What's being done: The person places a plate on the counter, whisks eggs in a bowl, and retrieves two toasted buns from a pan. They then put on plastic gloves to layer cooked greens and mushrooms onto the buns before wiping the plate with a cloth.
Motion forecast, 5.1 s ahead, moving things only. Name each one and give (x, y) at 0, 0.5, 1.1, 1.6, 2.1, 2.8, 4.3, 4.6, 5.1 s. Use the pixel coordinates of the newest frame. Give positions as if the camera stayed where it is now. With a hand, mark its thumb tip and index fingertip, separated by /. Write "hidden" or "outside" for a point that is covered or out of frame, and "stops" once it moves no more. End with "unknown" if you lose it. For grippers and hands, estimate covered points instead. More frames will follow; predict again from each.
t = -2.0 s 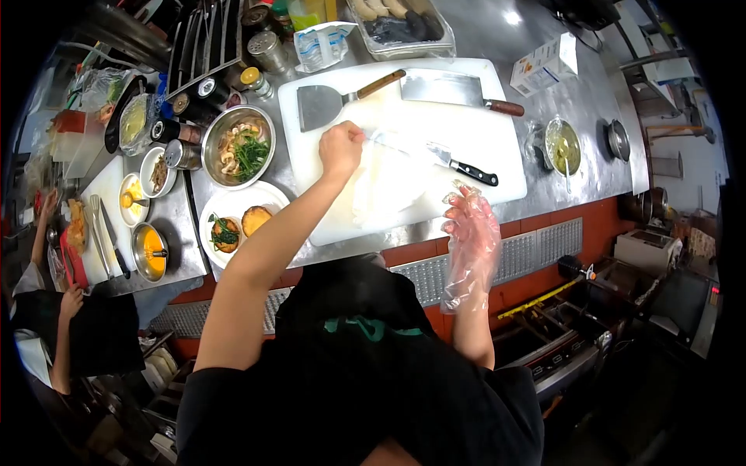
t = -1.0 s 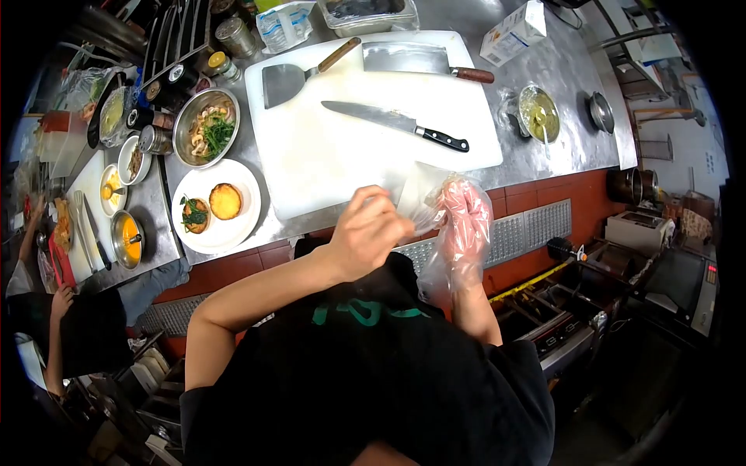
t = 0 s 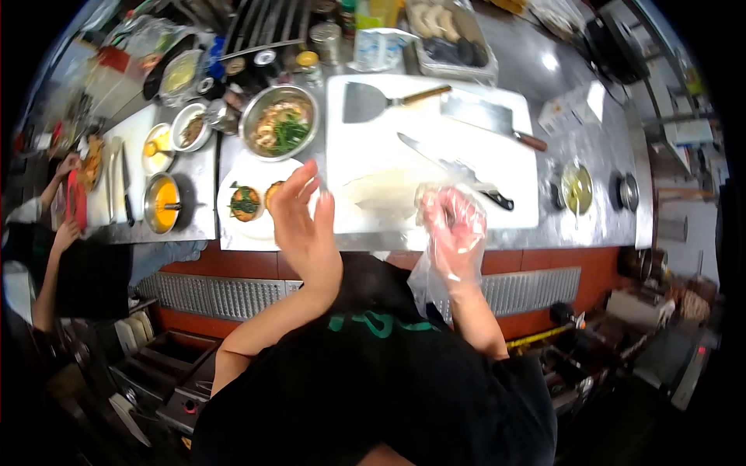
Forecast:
clump of cooked greens: (244, 200) (244, 200) (244, 200) (244, 200) (244, 200) (248, 206) (253, 205) (258, 206) (260, 203)
left hand: (332, 192)/(323, 175) (364, 223)/(360, 172) (329, 193)/(338, 176) (204, 231)/(209, 229) (206, 235)/(211, 231) (221, 222)/(214, 211) (218, 227)/(213, 219) (216, 220)/(210, 206) (227, 211)/(224, 210)
right hand: (430, 198)/(428, 205) (361, 258)/(363, 256) (318, 306)/(301, 298) (238, 181)/(241, 175) (227, 183)/(224, 179) (237, 201)/(228, 194) (240, 211)/(238, 205) (244, 211)/(243, 202) (238, 213)/(243, 206)

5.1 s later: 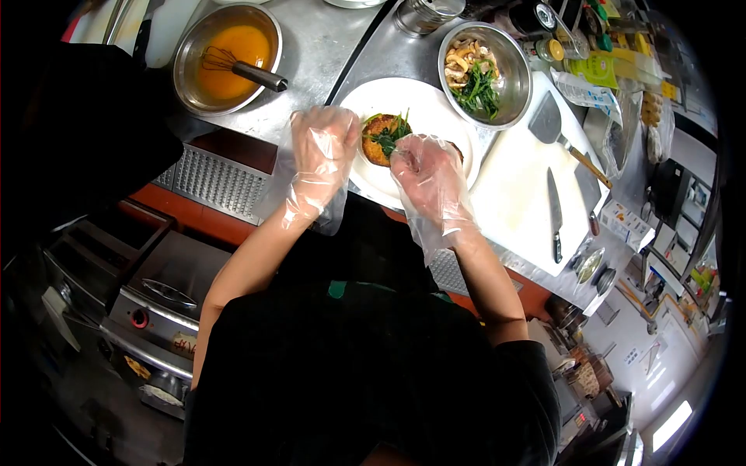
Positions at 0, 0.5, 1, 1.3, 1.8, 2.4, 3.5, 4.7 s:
clump of cooked greens: (390, 136) (379, 135) (374, 141) (383, 139) (395, 136) stops
clump of cooked greens: hidden hidden hidden hidden hidden hidden (492, 88) (444, 161)
left hand: (352, 129)/(352, 126) (354, 139)/(351, 134) (338, 136)/(334, 129) (316, 150)/(312, 143) (363, 162)/(352, 149) (370, 165)/(391, 146) (361, 139)/(364, 120) (390, 145)/(395, 126)
right hand: (397, 158)/(402, 148) (378, 157)/(386, 142) (391, 119)/(392, 109) (342, 119)/(340, 104) (409, 120)/(416, 118) (494, 132)/(473, 119) (516, 89)/(521, 78) (452, 153)/(446, 138)

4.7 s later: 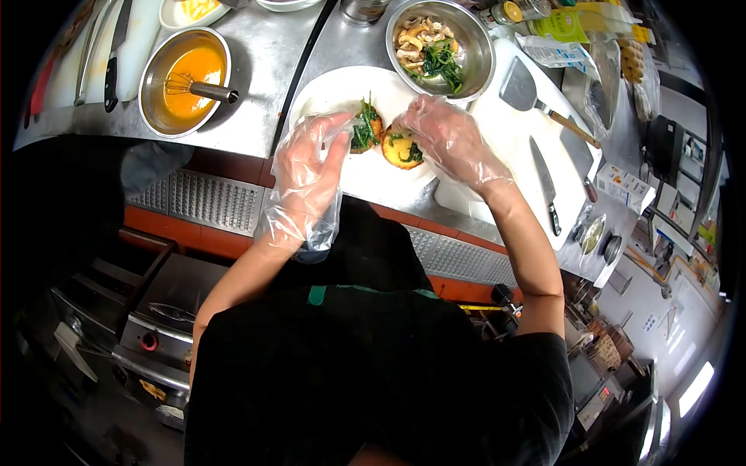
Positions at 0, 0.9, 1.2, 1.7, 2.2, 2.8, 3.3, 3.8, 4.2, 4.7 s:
clump of cooked greens: hidden (443, 62) (431, 62) (473, 78) (405, 136) (408, 142) (408, 140) (401, 145) stops
left hand: (343, 135)/(345, 115) (337, 133)/(339, 116) (319, 141)/(318, 124) (317, 150)/(316, 133) (323, 155)/(321, 140) (376, 175)/(389, 161) (386, 168)/(394, 154) (344, 170)/(350, 152) (301, 142)/(298, 119) (305, 125)/(307, 103)
right hand: (415, 133)/(405, 118) (457, 70)/(458, 50) (435, 59)/(438, 44) (499, 87)/(499, 75) (418, 164)/(407, 142) (420, 173)/(414, 157) (418, 178)/(413, 164) (446, 59)/(455, 56) (475, 68)/(480, 65) (475, 66)/(479, 63)

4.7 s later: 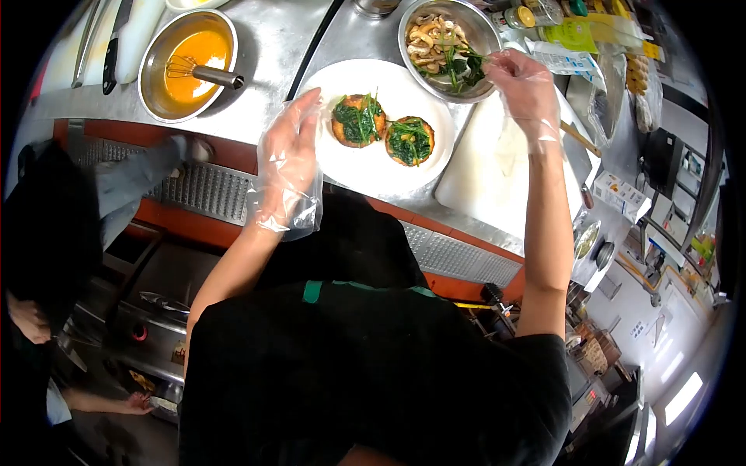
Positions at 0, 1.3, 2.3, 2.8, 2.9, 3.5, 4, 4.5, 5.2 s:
clump of cooked greens: (409, 140) (409, 140) (409, 140) (409, 140) (409, 140) (413, 134) (422, 142) (428, 142) (421, 148)
clump of cooked greens: (463, 69) (358, 119) (350, 119) stops
small pinch of cooked greens: hidden hidden (456, 77) (440, 132) (422, 140) (420, 152) hidden hidden hidden
left hand: (311, 115)/(314, 93) (333, 114)/(344, 75) (325, 128)/(315, 88) (301, 150)/(287, 115) (302, 154)/(288, 117) (409, 159)/(397, 145) (402, 137)/(407, 125) (413, 139)/(415, 131) (408, 140)/(424, 129)
right hand: (487, 67)/(490, 65) (372, 107)/(373, 94) (467, 61)/(471, 56) (445, 134)/(446, 126) (430, 144)/(432, 136) (429, 153)/(425, 153) (424, 150)/(434, 154) (438, 140)/(437, 151) (431, 150)/(428, 162)

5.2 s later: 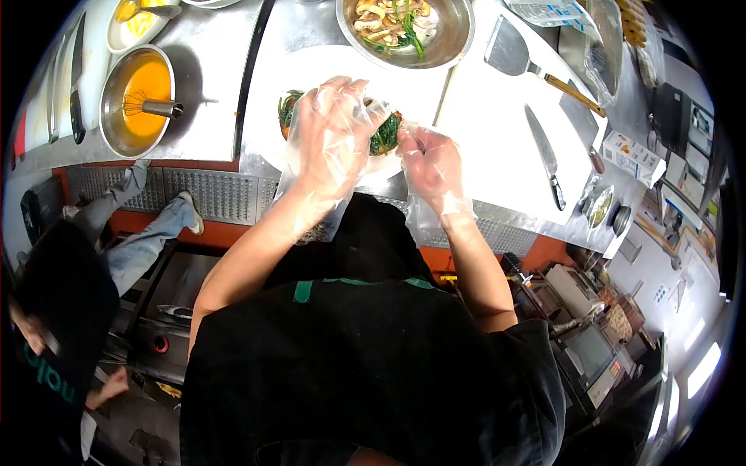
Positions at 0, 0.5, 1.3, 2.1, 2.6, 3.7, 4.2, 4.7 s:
clump of cooked greens: (385, 134) (362, 134) (362, 134) (362, 134) (362, 134) (362, 134) (366, 124) (356, 143)
cooked green stems: (410, 33) (410, 33) (313, 91) (281, 120) (276, 136) (291, 131) stops
left hand: (368, 127)/(384, 112) (315, 156)/(349, 119) (239, 158)/(240, 140) (247, 149)/(253, 131) (255, 150)/(265, 132) (291, 160)/(271, 137) (298, 168)/(296, 156) (311, 168)/(312, 156)
right hand: (401, 132)/(402, 146) (426, 35)/(443, 35) (316, 105)/(329, 102) (293, 153)/(293, 141) (301, 91)/(309, 78) (303, 93)/(271, 85) (379, 161)/(374, 149) (442, 111)/(428, 97)

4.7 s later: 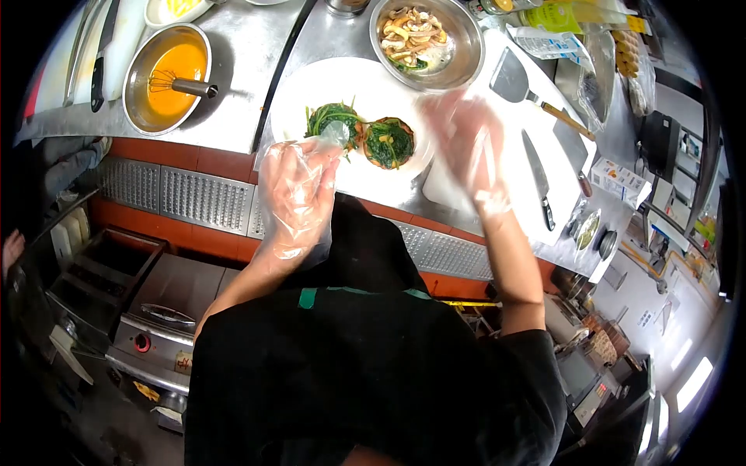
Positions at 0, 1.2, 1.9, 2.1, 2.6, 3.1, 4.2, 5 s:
small pinch of cooked greens: (414, 64) (378, 129) (385, 136) (383, 135) (359, 124) (374, 135) hidden hidden
left hand: (333, 164)/(336, 152) (285, 173)/(280, 159) (290, 172)/(284, 157) (297, 169)/(290, 155) (300, 172)/(294, 157) (300, 174)/(293, 160) (249, 167)/(233, 132) (89, 213)/(88, 193)
right hand: (456, 124)/(442, 112) (399, 144)/(398, 132) (403, 156)/(399, 144) (398, 151)/(397, 141) (362, 121)/(379, 115) (390, 131)/(394, 127) (616, 19)/(555, 4) unknown

